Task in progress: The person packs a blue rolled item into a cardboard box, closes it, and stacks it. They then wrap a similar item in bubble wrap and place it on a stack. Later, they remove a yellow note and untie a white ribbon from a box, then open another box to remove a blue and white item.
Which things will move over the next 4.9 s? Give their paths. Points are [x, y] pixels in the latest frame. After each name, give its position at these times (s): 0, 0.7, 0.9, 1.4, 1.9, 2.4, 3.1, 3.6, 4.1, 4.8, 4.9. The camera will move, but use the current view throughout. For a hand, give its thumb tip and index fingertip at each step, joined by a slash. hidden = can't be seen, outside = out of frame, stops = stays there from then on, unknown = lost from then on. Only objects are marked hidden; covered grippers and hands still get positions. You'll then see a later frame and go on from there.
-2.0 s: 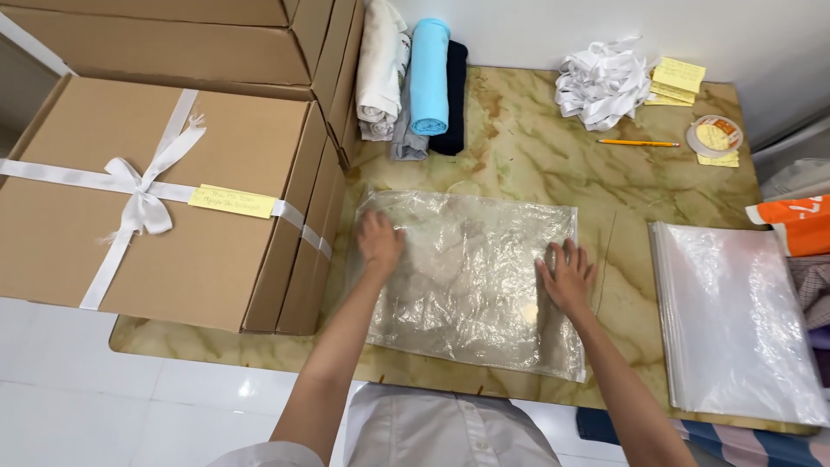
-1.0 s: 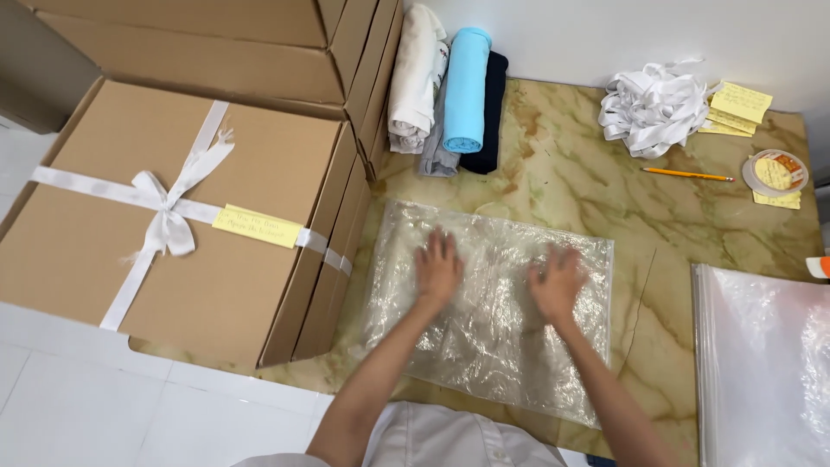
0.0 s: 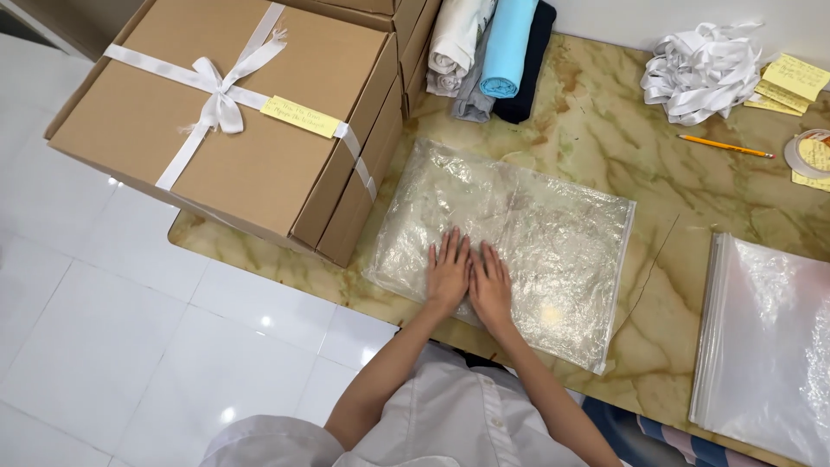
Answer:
left hand: [471, 260]/[469, 237] [398, 260]/[387, 238] [398, 260]/[387, 238] [414, 257]/[401, 238] [433, 248]/[419, 224] [550, 264]/[555, 233] [445, 171]/[431, 150] [455, 178]/[442, 159] [430, 234]/[424, 211] [423, 262]/[403, 239] [418, 260]/[396, 237]
right hand: [471, 270]/[469, 248] [462, 272]/[465, 256] [450, 295]/[447, 270] [531, 288]/[543, 266] [566, 245]/[580, 224] [574, 253]/[592, 232] [462, 202]/[462, 178] [561, 194]/[581, 175] [580, 269]/[593, 251] [570, 303]/[581, 281] [562, 299]/[571, 280]

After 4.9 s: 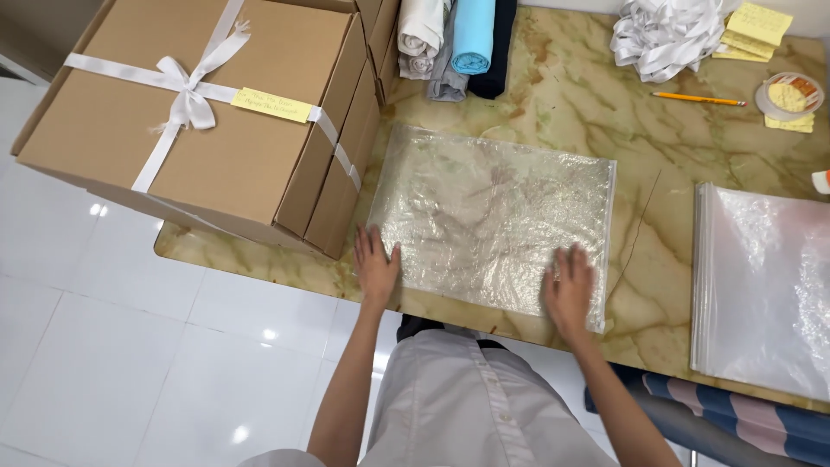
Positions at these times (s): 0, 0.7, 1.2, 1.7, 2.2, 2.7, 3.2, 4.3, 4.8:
clear plastic zip bag: [489, 224] [496, 237] [492, 234] [498, 234] [529, 229] [530, 229] [502, 202] [492, 195] [491, 199]
left hand: [401, 245]/[376, 225] [403, 231]/[382, 208] [404, 217]/[400, 207] [405, 216]/[412, 214] [543, 241]/[548, 232] [491, 229]/[470, 212] [455, 208]/[434, 187] [505, 267]/[506, 277] [471, 256]/[471, 267]
right hand: [543, 266]/[551, 247] [584, 260]/[581, 247] [589, 258]/[582, 247] [593, 280]/[605, 272] [590, 296]/[592, 292] [587, 305]/[589, 298] [526, 286]/[533, 281] [528, 227]/[530, 234] [603, 176]/[596, 188]

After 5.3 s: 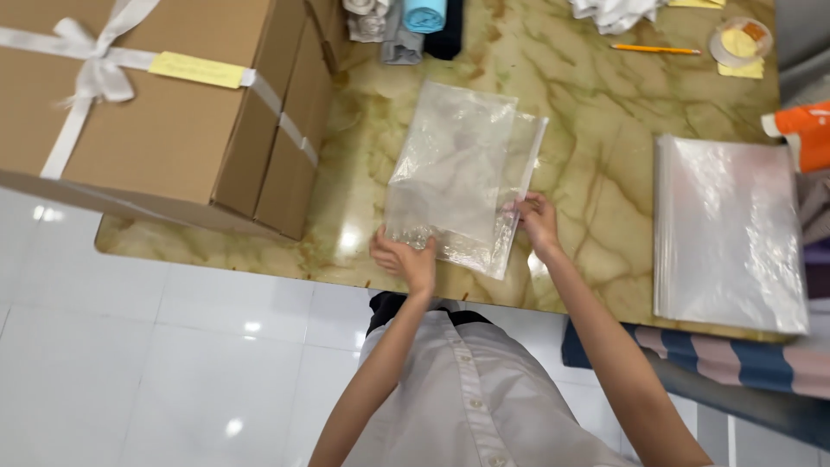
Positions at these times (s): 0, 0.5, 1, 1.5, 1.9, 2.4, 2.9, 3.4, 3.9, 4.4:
clear plastic zip bag: [463, 179] [475, 177] [482, 182] [485, 183] [484, 183] [484, 181] [481, 183] [487, 189] [477, 191] [481, 178]
left hand: [435, 238]/[391, 226] [474, 237]/[490, 222] [448, 245]/[470, 228] [405, 242]/[425, 220] [460, 224]/[460, 206] [451, 206]/[442, 184] [482, 209]/[474, 185] [480, 127]/[479, 106] [476, 131]/[475, 106] [446, 184]/[436, 160]
right hand: [517, 200]/[522, 196] [521, 237]/[518, 232] [515, 230]/[524, 236] [517, 234]/[517, 217] [501, 244]/[513, 219] [499, 243]/[516, 222] [486, 208]/[502, 183] [495, 203]/[508, 180] [500, 135]/[526, 114] [500, 123]/[526, 105]

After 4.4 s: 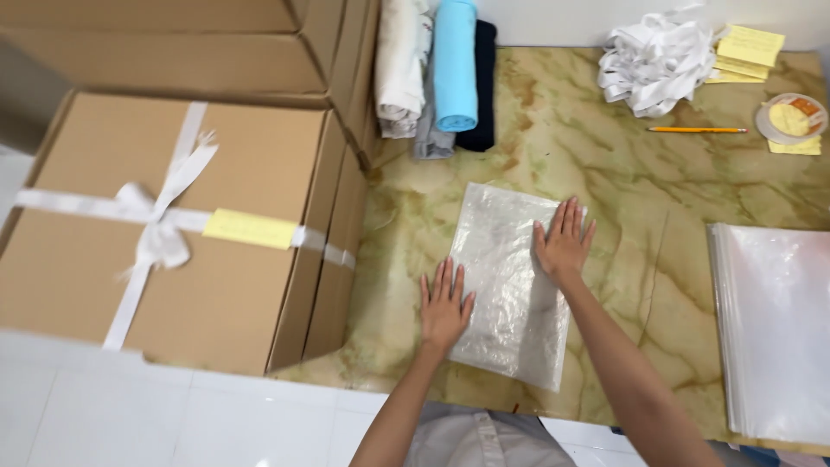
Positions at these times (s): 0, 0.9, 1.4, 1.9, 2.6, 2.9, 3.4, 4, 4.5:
clear plastic zip bag: [512, 283] [521, 302] [531, 328] [624, 322] [818, 383] [814, 398] [818, 386] outside outside
left hand: [475, 292]/[464, 264] [454, 309]/[443, 295] [491, 337]/[485, 331] [591, 329]/[586, 320] [728, 363]/[710, 347] [734, 368]/[730, 359] [717, 354]/[704, 344] [793, 420]/[766, 377] [790, 423]/[765, 377]
right hand: [530, 224]/[557, 202] [569, 326]/[577, 327] [580, 368]/[586, 364] [698, 358]/[700, 352] outside outside outside outside [828, 427]/outside

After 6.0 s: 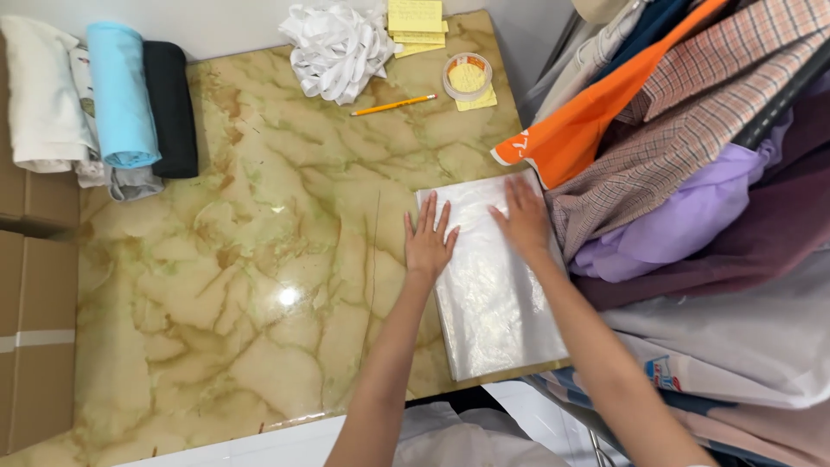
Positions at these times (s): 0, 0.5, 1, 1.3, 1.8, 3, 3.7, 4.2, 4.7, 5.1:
clear plastic zip bag: [493, 272] [504, 272] [498, 256] [499, 251] [526, 236] stops
cardboard box tied with white ribbon: [9, 331] [9, 331] [9, 331] [9, 331] [9, 331] [9, 331] [9, 331] outside outside outside
left hand: [458, 228]/[449, 203] [468, 245]/[465, 225] [500, 311]/[483, 279] [486, 293]/[474, 265] [203, 387]/[233, 348] outside outside outside outside outside
right hand: [486, 212]/[502, 182] [521, 243]/[530, 217] [515, 288]/[524, 260] [525, 281]/[528, 255] [451, 381]/[438, 361] outside outside outside outside outside

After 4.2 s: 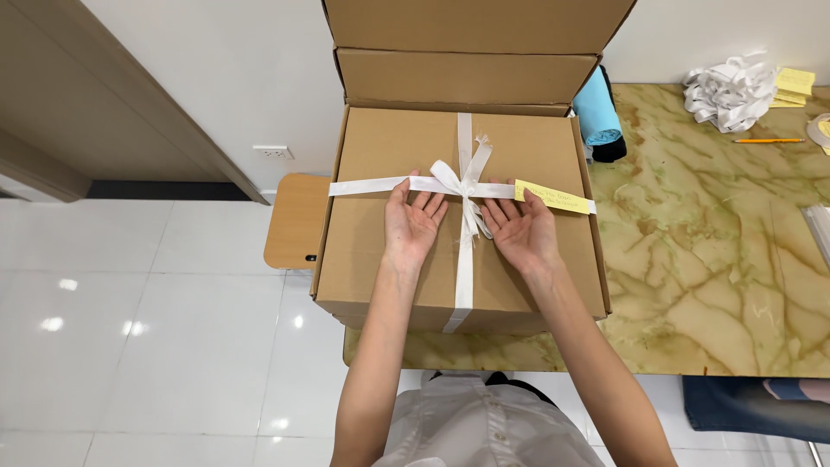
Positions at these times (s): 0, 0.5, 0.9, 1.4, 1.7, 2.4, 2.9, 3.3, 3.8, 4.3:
cardboard box tied with white ribbon: [463, 210] [489, 213] [618, 219] [794, 263] [750, 261] [709, 230] stops
yellow handwritten note: [552, 197] [589, 184] [762, 199] outside outside [778, 230] [773, 229] [777, 224] [764, 229] [761, 228]
left hand: [405, 178]/[411, 170] [430, 175]/[437, 160] [593, 186]/[585, 167] [785, 230]/[760, 216] [726, 231]/[704, 222] [665, 234]/[648, 237] [748, 226]/[748, 224] [764, 232]/[761, 225] [750, 239]/[739, 228] [740, 240]/[734, 226]
right hand: [525, 188]/[511, 179] [568, 179]/[547, 161] [735, 193]/[701, 171] outside outside/[806, 222] [751, 235]/[730, 238] [773, 241]/[767, 220] [771, 239]/[766, 224] [764, 241]/[762, 226] [762, 238]/[762, 224]

